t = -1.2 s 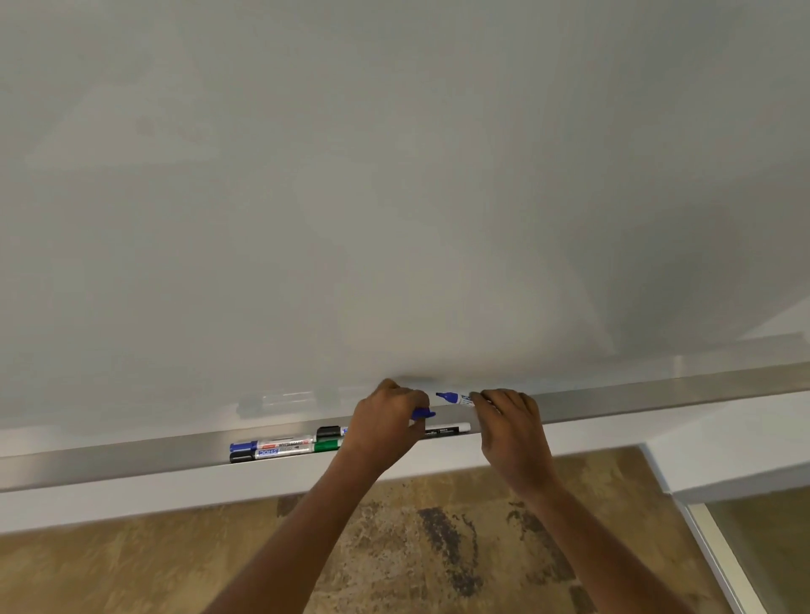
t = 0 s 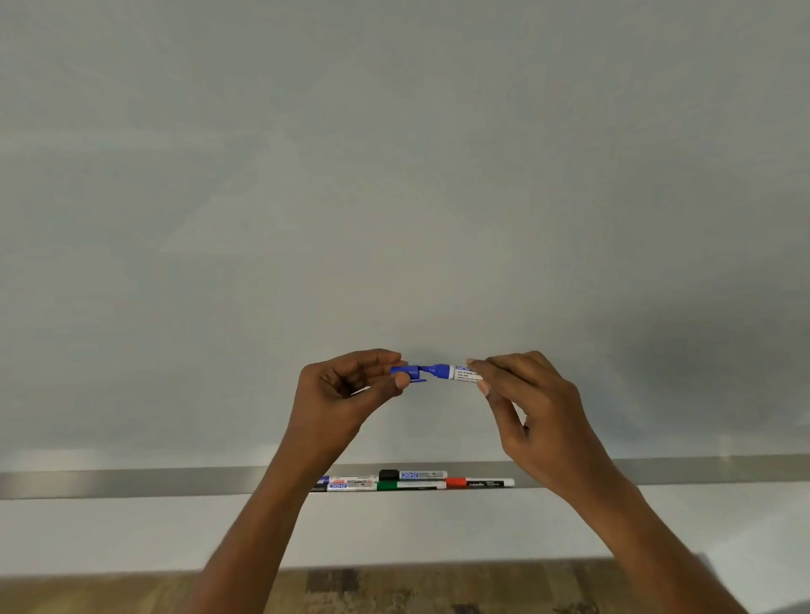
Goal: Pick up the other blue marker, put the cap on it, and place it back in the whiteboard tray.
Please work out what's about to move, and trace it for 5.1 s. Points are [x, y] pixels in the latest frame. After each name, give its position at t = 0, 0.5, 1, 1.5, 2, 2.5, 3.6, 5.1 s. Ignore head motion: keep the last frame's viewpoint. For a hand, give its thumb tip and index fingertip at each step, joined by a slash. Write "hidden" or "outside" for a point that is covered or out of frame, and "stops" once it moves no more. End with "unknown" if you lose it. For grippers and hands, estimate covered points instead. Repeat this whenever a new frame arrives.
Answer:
white-barrelled blue marker: [473, 375] [458, 379] [447, 364] [464, 405] [475, 445] [484, 464] [480, 470] [479, 470]
blue marker cap: [405, 373] [409, 375] [407, 363] [432, 406] [449, 442] [461, 465] [456, 471] hidden
left hand: [404, 378]/[400, 356] [398, 378]/[397, 360] [391, 364]/[396, 354] [422, 395]/[421, 398] [439, 436]/[438, 438] [422, 475]/[421, 459] [416, 481]/[418, 467] [370, 480]/[373, 472]
right hand: [489, 386]/[472, 360] [470, 389]/[456, 363] [457, 377]/[444, 351] [473, 411]/[461, 396] [486, 453]/[474, 439] [503, 471]/[488, 464] [489, 476]/[469, 463] [452, 490]/[417, 473]

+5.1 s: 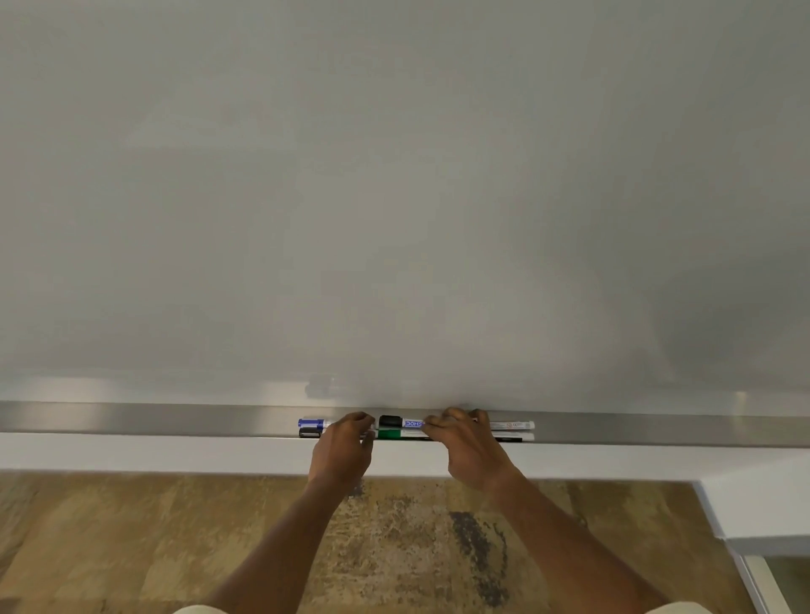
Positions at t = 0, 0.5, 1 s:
right hand: [463, 446]/[424, 424] [457, 444]/[422, 424] [437, 449]/[425, 419]

